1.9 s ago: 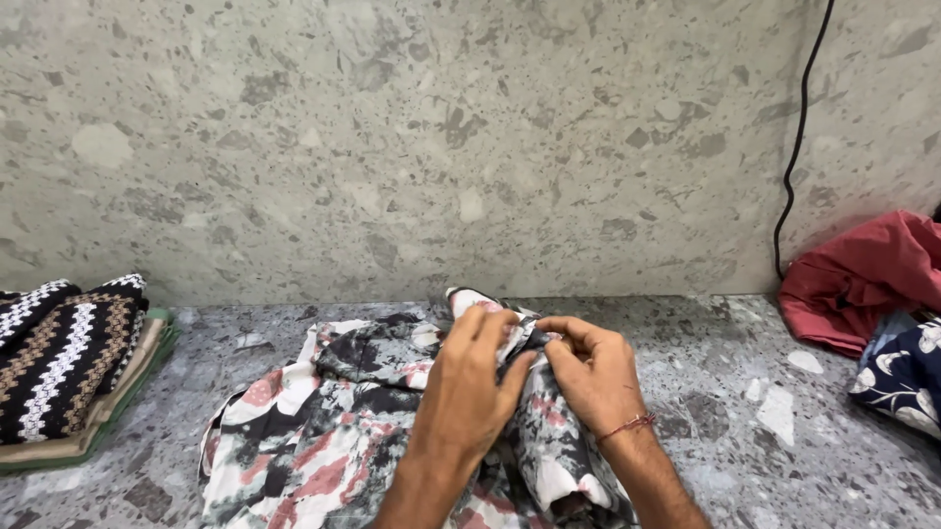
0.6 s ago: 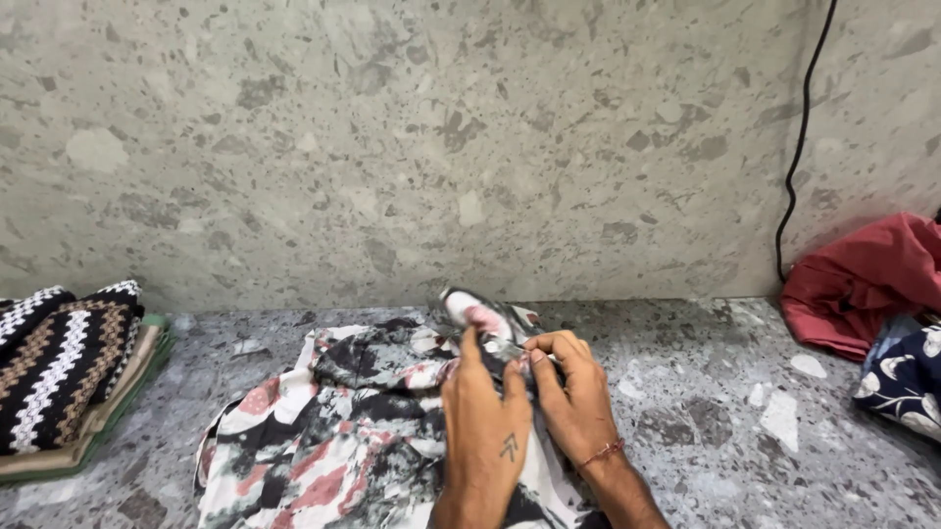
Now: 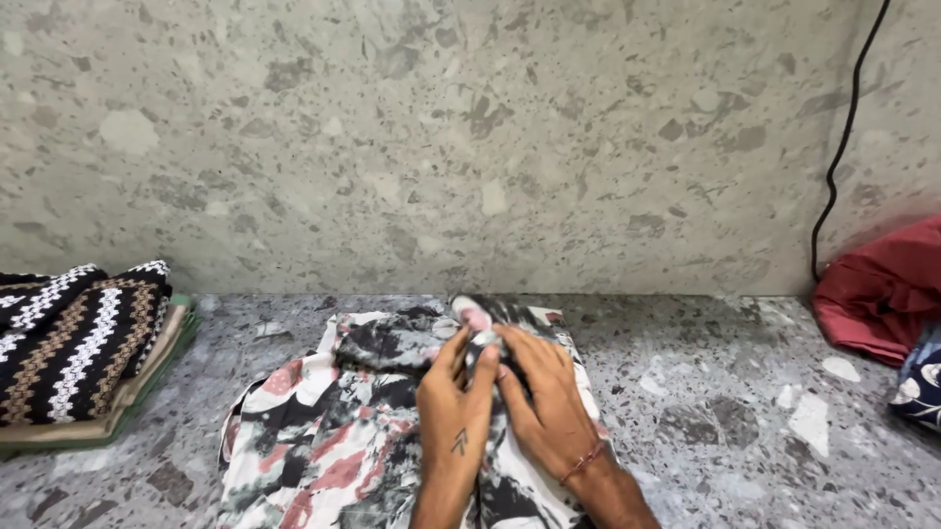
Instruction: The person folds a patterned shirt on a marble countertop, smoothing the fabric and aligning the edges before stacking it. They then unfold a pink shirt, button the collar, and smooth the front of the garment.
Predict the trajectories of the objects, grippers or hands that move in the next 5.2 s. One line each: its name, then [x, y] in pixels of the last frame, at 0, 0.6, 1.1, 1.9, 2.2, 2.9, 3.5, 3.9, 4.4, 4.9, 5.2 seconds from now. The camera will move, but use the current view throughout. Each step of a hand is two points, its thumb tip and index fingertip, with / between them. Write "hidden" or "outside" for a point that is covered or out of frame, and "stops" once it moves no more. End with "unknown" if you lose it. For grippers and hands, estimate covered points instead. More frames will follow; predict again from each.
black, white and pink patterned shirt: [415, 423] [422, 423] [435, 424] [439, 433] [435, 428] [435, 431] [434, 430] [427, 437] [420, 438] stops
left hand: [491, 349]/[478, 329] [536, 348]/[518, 323] [483, 311]/[560, 330] [530, 316]/[531, 332] [502, 311]/[496, 353] [476, 324]/[462, 330] [470, 415]/[431, 376] [501, 527]/[473, 461] outside/[463, 469] outside/[444, 489] outside/[458, 514]
right hand: [501, 373]/[498, 334] [563, 323]/[575, 296] [539, 329]/[565, 289] [517, 483]/[531, 390] [510, 517]/[499, 408] [497, 435]/[506, 389] [531, 396]/[558, 351] [535, 395]/[553, 354] [526, 399]/[548, 353] [493, 391]/[515, 338] [431, 395]/[460, 351]

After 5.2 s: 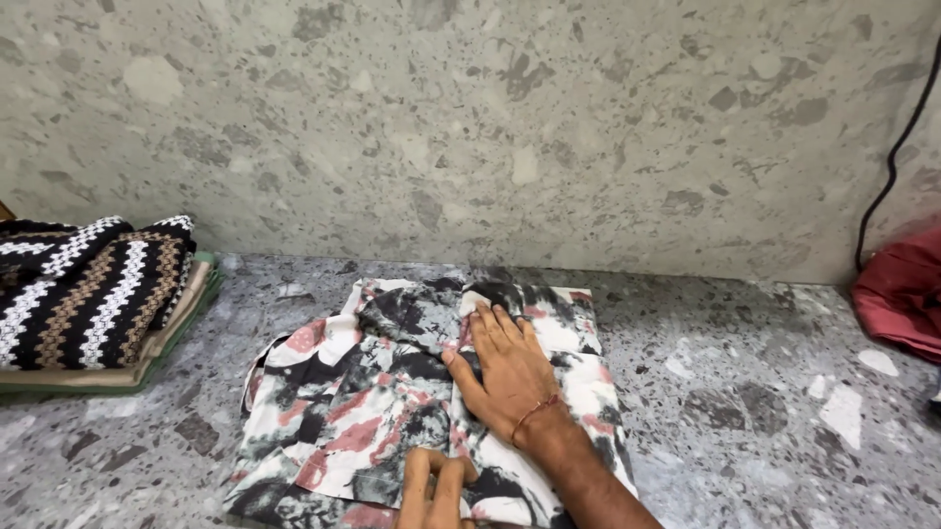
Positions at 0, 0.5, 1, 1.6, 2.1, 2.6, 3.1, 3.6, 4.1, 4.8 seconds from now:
left hand: [461, 505]/[470, 472] [530, 457]/[510, 398] [516, 379]/[499, 324] [473, 276]/[469, 275] [457, 281]/[465, 265] [530, 433]/[466, 342] [568, 489]/[509, 392] [533, 404]/[491, 352] [529, 433]/[471, 369] [479, 453]/[441, 404]
right hand: [450, 355]/[479, 314] [492, 326]/[495, 303] [515, 333]/[520, 297] [499, 333]/[504, 292] [497, 347]/[484, 310] [520, 322]/[517, 303] [521, 338]/[530, 305] [516, 341]/[529, 303] [526, 334]/[547, 301] [513, 328]/[530, 299]

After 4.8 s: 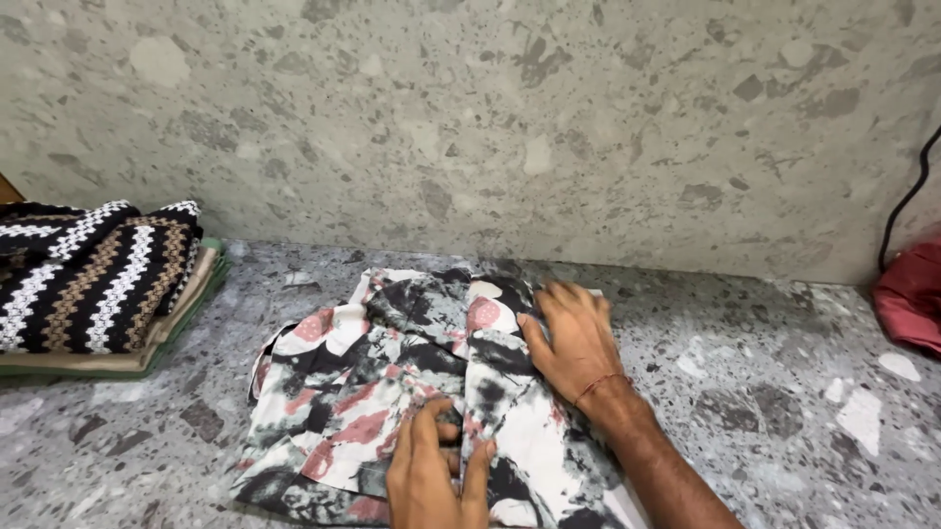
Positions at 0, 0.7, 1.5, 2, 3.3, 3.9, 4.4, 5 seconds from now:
black, white and pink patterned shirt: [441, 397] [443, 398] [442, 403] [451, 398] [477, 383] [444, 395] [512, 339] [543, 367]
left hand: [484, 440]/[448, 390] [463, 449]/[452, 394] [544, 354]/[538, 333] [546, 336]/[524, 298] [395, 287]/[451, 287] [384, 365]/[340, 313] [462, 363]/[437, 318] [427, 361]/[493, 363]
right hand: [523, 317]/[541, 288] [513, 307]/[525, 284] [553, 308]/[562, 294] [554, 377]/[566, 312] [468, 271]/[487, 257] [480, 323]/[529, 312] [505, 262]/[519, 252] [524, 441]/[508, 356]

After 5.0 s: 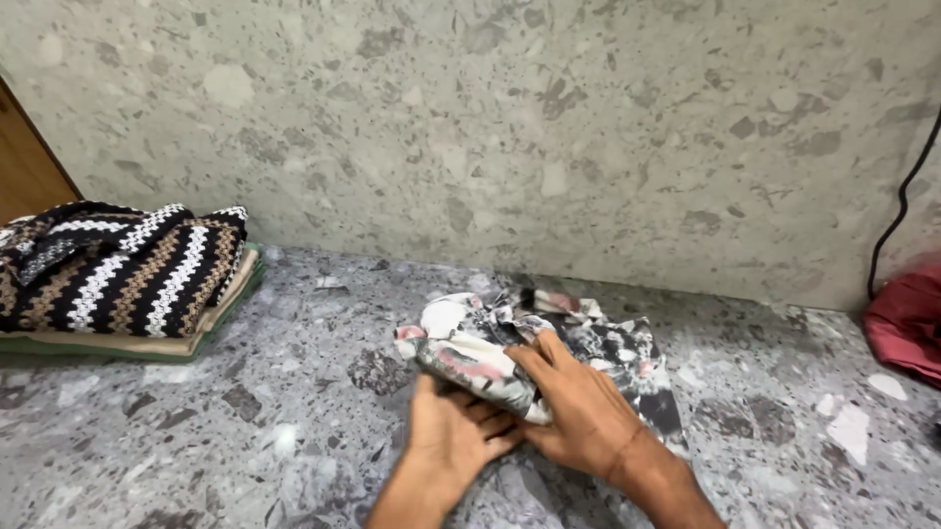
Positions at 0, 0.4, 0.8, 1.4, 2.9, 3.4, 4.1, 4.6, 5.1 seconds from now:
black, white and pink patterned shirt: [541, 364] [512, 382] [522, 388] [532, 387] [525, 385] [526, 385] [519, 381] [519, 390] [515, 390]
left hand: [437, 356]/[495, 362] [414, 390]/[380, 370] [480, 391]/[480, 361] [499, 327]/[500, 316] [486, 312]/[487, 307] [569, 336]/[543, 302] [560, 366]/[604, 368] [569, 315]/[584, 308] [556, 293]/[557, 275]
right hand: [522, 427]/[511, 351] [559, 372]/[567, 348] [505, 396]/[526, 382] [526, 391]/[544, 376] [505, 347]/[514, 352] [614, 330]/[602, 315] [594, 332]/[602, 324] [596, 340]/[595, 334] [596, 329]/[601, 328]

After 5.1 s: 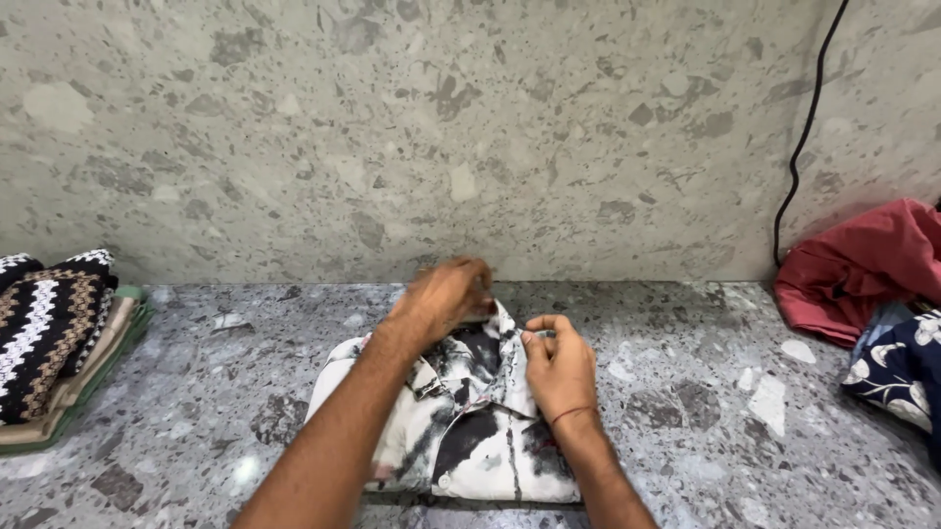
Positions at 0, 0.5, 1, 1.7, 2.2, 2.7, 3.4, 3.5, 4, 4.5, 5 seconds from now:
left hand: [482, 299]/[481, 280] [412, 293]/[415, 284] [356, 296]/[338, 304] [324, 330]/[331, 329] [330, 335]/[332, 328] [337, 354]/[302, 382] [440, 379]/[413, 346] [480, 397]/[449, 360] [465, 377]/[406, 318] [431, 400]/[341, 333] [390, 296]/[371, 296]
right hand: [525, 332]/[531, 330] [515, 321]/[520, 311] [406, 332]/[434, 339] [285, 502]/[304, 424] [302, 491]/[299, 431] [308, 494]/[297, 479] [432, 487]/[456, 435] [465, 493]/[492, 435] [508, 371]/[531, 331] [522, 366]/[563, 338] [391, 368]/[414, 365]

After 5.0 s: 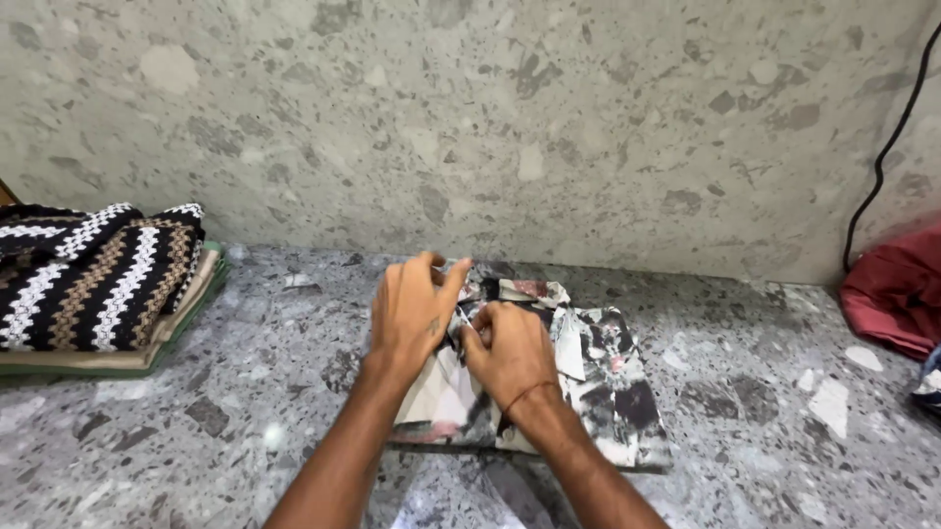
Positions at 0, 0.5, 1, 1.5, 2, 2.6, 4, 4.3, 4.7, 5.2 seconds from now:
black, white and pink patterned shirt: [518, 375] [529, 365] [513, 372] [508, 370] [432, 352] [246, 306] outside outside outside hidden
left hand: [466, 263]/[442, 264] [479, 261]/[468, 259] [473, 287]/[417, 255] [421, 336]/[376, 330] [327, 327]/[310, 317] [105, 302]/[121, 293] outside outside [244, 215]/[222, 187] [714, 295]/[712, 283]
right hand: [461, 330]/[480, 331] [493, 323]/[501, 330] [583, 311]/[596, 296] [591, 337]/[629, 355] [535, 318]/[534, 301] [362, 255]/[386, 221] [11, 274]/[40, 227] [6, 328]/[82, 257] [276, 253]/[284, 239] [787, 288]/[797, 279]

